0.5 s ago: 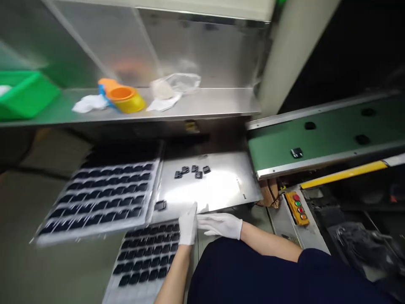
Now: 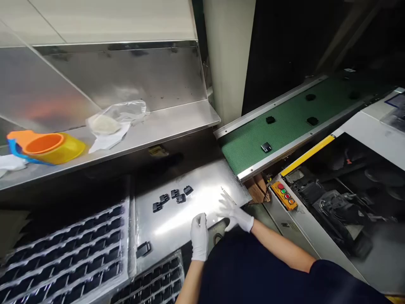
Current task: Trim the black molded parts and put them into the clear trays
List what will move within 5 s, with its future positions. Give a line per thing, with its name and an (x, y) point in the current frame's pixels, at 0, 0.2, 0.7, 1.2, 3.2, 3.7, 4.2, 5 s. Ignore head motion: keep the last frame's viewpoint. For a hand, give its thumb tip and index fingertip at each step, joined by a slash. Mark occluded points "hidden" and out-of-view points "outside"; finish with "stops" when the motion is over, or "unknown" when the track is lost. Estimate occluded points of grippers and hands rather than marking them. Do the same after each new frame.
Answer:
black molded part: (266, 147) (266, 147) (263, 147) (297, 140) hidden hidden hidden hidden
black molded part: (270, 120) (270, 120) (270, 120) (269, 121) hidden outside hidden hidden
black molded part: (312, 121) (312, 121) (312, 121) (312, 121) (361, 98) hidden hidden hidden
black molded part: (310, 97) (310, 97) (310, 97) (310, 97) hidden outside hidden hidden
left hand: (203, 215)/(205, 218) (205, 221)/(206, 223) (235, 175)/(233, 181) (274, 121)/(265, 121) unknown

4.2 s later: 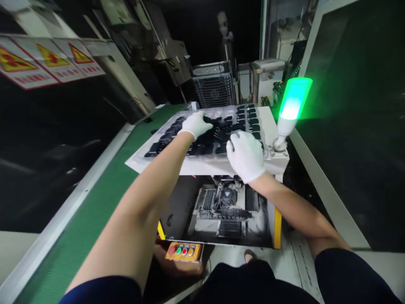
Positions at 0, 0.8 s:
left hand: (213, 128)/(206, 117) (308, 245)/(302, 258)
right hand: (231, 145)/(231, 145) (290, 216)/(289, 211)

